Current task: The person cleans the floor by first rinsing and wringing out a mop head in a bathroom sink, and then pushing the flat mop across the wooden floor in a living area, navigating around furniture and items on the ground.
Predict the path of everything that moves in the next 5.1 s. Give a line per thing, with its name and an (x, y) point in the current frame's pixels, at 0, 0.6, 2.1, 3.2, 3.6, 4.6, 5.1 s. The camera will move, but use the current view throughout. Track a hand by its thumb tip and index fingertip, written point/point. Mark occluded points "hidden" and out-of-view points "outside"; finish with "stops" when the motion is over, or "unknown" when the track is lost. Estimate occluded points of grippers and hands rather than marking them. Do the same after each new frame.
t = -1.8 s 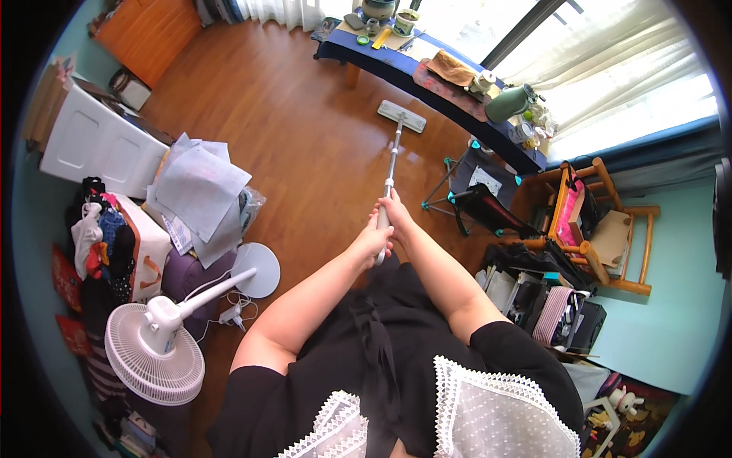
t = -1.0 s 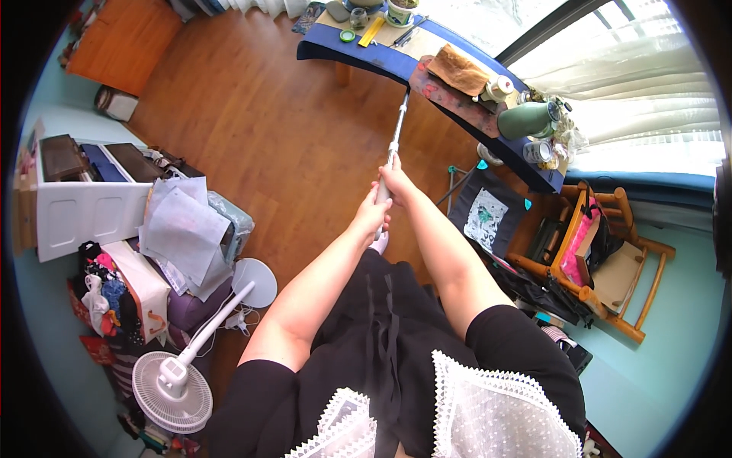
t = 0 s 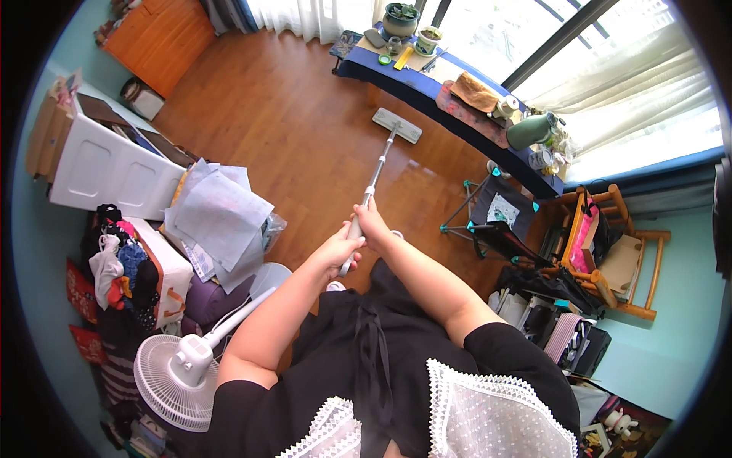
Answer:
gray flat mop: (376, 173) (413, 125) (309, 219) (318, 131) (306, 102) (276, 33) (249, 14)
left hand: (362, 241)/(357, 225) (413, 170)/(397, 159) (304, 302)/(305, 289) (336, 193)/(327, 187) (324, 151)/(318, 146) (265, 56)/(261, 58) outside/(223, 2)
right hand: (355, 206)/(361, 198) (400, 149)/(406, 143) (300, 260)/(297, 244) (318, 175)/(311, 159) (309, 143)/(304, 134) (278, 59)/(271, 58) (266, 33)/(262, 33)

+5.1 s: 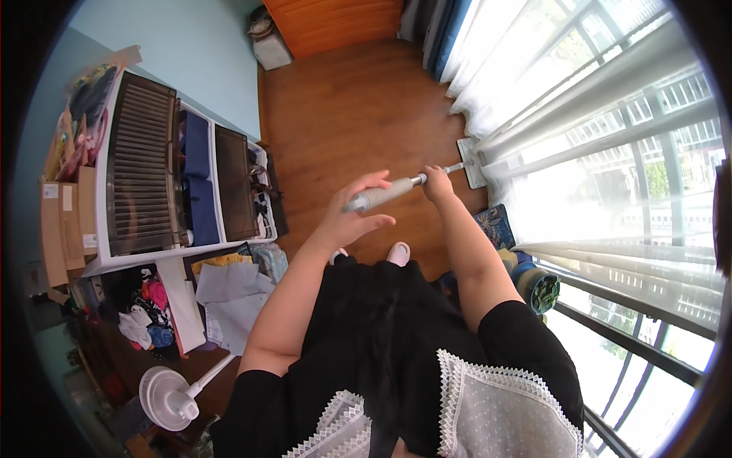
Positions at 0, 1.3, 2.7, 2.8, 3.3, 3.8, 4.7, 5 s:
gray flat mop: (416, 180) (240, 149) (345, 80) (337, 79) (232, 71) (268, 45) (357, 25) (297, 24)
left hand: (380, 209)/(382, 185) (170, 172)/(173, 185) (291, 68)/(285, 77) (281, 69)/(275, 78) (179, 53)/(175, 65) (203, 28)/(199, 41) (313, 3)/(309, 7) (251, 5)/(245, 11)
right hand: (422, 183)/(420, 175) (268, 158)/(269, 156) (365, 104)/(365, 103) (357, 103)/(357, 102) (249, 97)/(256, 98) (283, 75)/(285, 74) (371, 52)/(370, 53) (311, 52)/(312, 50)

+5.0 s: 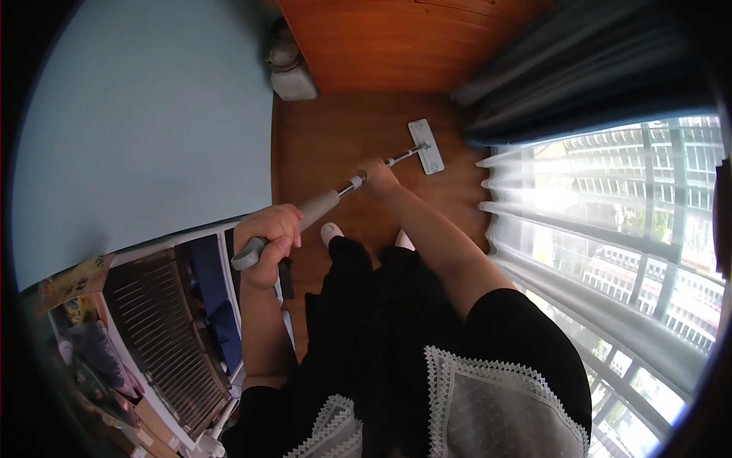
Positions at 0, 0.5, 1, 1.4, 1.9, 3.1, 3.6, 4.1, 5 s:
gray flat mop: (353, 183) (250, 181) (335, 119) (438, 102) (435, 115) (255, 208) (318, 229) (357, 375) (315, 267)
left hand: (288, 238)/(278, 249) (189, 261)/(183, 265) (248, 131)/(241, 152) (406, 92)/(394, 100) (420, 114)/(411, 119) (225, 279)/(236, 289) (334, 303)/(342, 309) (393, 449)/(400, 447) (338, 361)/(347, 361)
right hand: (358, 181)/(360, 177) (271, 179)/(272, 177) (347, 136)/(348, 133) (431, 123)/(433, 119) (432, 132)/(432, 126) (280, 192)/(283, 191) (323, 211)/(328, 203) (352, 340)/(355, 330) (321, 240)/(323, 235)

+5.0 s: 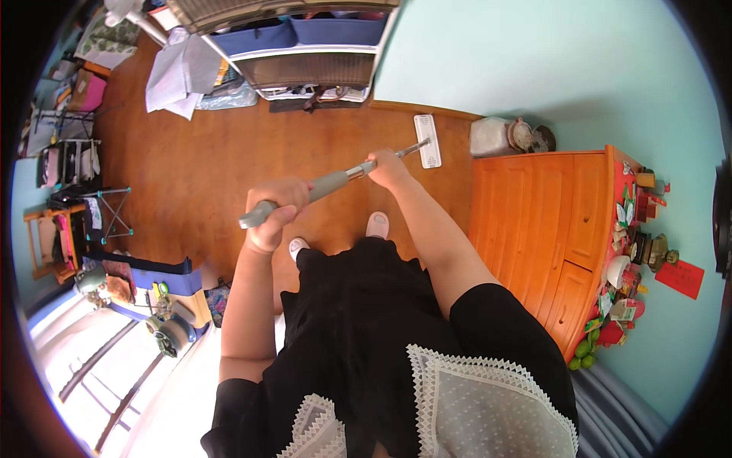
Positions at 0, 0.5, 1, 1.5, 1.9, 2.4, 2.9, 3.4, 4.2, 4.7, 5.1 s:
gray flat mop: (363, 168) (427, 162) (326, 177) (190, 226) (176, 225) (266, 192) (408, 185) (320, 191) (193, 265) (238, 249) (290, 263)
left hand: (292, 214)/(284, 221) (401, 194)/(393, 199) (264, 227)/(259, 235) (133, 297)/(139, 305) (126, 302)/(129, 304) (163, 242)/(172, 254) (363, 200)/(354, 208) (245, 237)/(244, 244) (170, 342)/(175, 347) (226, 326)/(238, 337) (282, 361)/(287, 364)
right hand: (367, 164)/(370, 166) (420, 159)/(426, 163) (334, 172)/(345, 173) (221, 206)/(226, 206) (201, 207)/(211, 204) (289, 181)/(293, 184) (406, 180)/(414, 185) (331, 180)/(343, 183) (221, 236)/(224, 231) (254, 225)/(258, 215) (303, 230)/(310, 223)

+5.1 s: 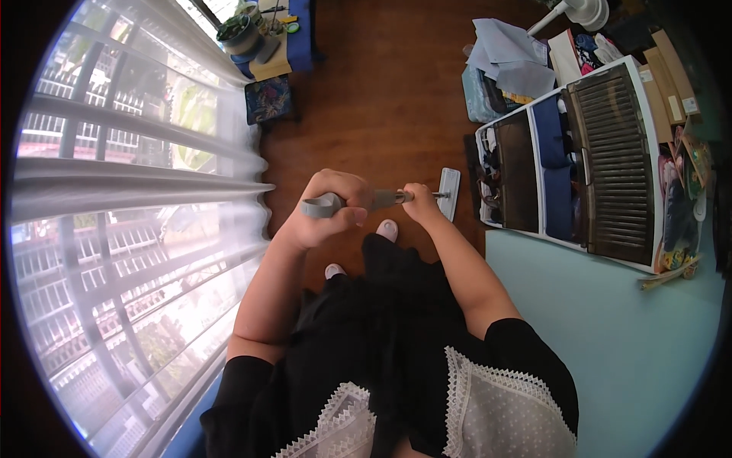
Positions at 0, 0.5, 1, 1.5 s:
gray flat mop: (400, 196) (269, 248) (233, 266) (346, 192)
left hand: (359, 218)/(345, 220) (222, 332)/(212, 328) (194, 356)/(186, 351) (288, 254)/(280, 255)
right hand: (400, 193)/(406, 199) (285, 221)/(296, 223) (253, 239)/(262, 240) (359, 182)/(362, 183)

